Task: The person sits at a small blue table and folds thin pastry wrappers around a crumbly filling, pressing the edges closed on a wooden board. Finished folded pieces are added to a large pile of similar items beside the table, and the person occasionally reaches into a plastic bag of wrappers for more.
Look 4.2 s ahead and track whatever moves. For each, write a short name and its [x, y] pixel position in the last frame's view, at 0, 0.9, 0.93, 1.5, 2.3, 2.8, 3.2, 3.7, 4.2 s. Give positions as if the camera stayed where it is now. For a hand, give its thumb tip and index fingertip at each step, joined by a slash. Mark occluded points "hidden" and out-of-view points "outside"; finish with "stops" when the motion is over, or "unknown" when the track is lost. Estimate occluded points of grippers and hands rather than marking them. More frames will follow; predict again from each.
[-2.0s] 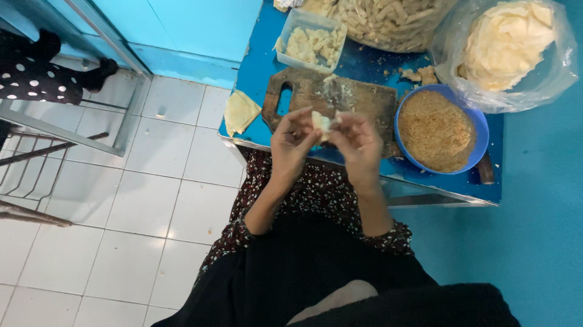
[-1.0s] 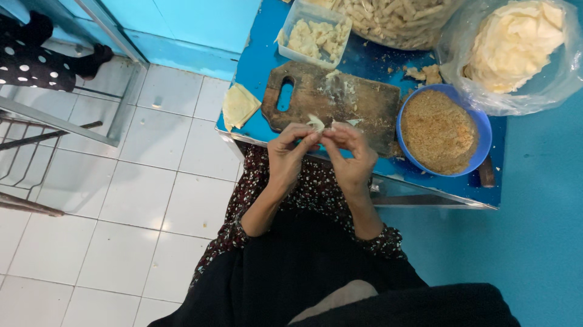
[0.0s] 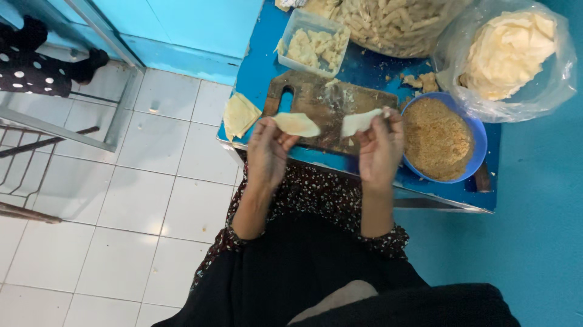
thin pale yellow pastry wrapper: [296, 124] [285, 119] [287, 120] [315, 125] [316, 126] [316, 126] [317, 124] [313, 117] [310, 124]
thin translucent pastry wrapper: [361, 122] [319, 100] stops
left hand: [269, 119]/[274, 120] [271, 113]/[264, 110] [274, 116]/[267, 113] [304, 131]/[297, 120] [307, 148]/[313, 130] [309, 146]/[314, 130] [310, 145]/[314, 128] [312, 146]/[314, 129] [297, 137]/[305, 122]
right hand: [378, 118]/[387, 110] [315, 128]/[325, 95] [318, 126]/[330, 94] [323, 134]/[341, 102] [349, 111]/[332, 92] [340, 121]/[309, 103] [350, 118]/[336, 94] [335, 133]/[316, 117] [434, 153]/[443, 133]

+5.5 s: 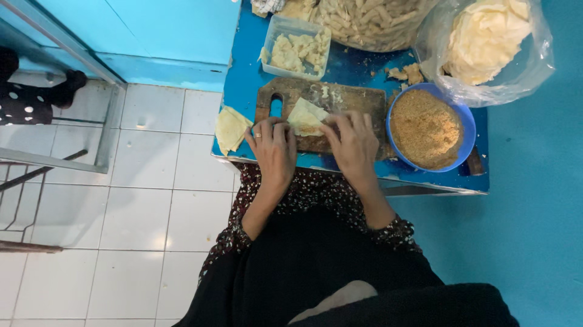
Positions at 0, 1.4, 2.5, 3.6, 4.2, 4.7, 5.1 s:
thin pale yellow pastry wrapper: [305, 119] [306, 118] [301, 115] [300, 103] hidden hidden hidden
left hand: [291, 130]/[286, 127] [295, 137]/[297, 129] [305, 124]/[299, 117] [294, 113]/[296, 93] [295, 118]/[292, 106] [287, 118]/[279, 112] [287, 124]/[281, 122]
right hand: [322, 129]/[328, 118] [316, 139]/[312, 128] [309, 118]/[313, 115] [306, 96]/[311, 89] [333, 68]/[336, 60] unknown

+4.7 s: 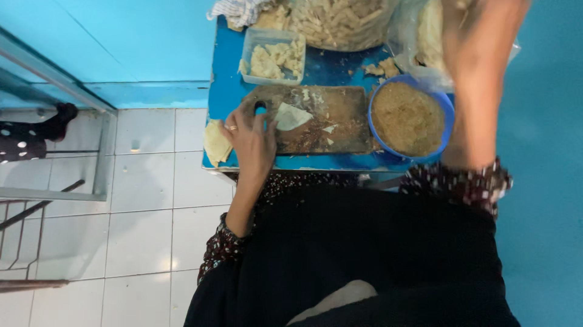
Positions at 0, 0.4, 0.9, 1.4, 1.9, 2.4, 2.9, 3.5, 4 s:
left hand: [274, 124]/[265, 119] [275, 130]/[269, 128] [277, 128]/[270, 125] [282, 125]/[278, 122] [285, 121]/[281, 112] [285, 118]/[281, 115] [288, 119]/[281, 116] [283, 126]/[281, 115] [280, 128]/[279, 121]

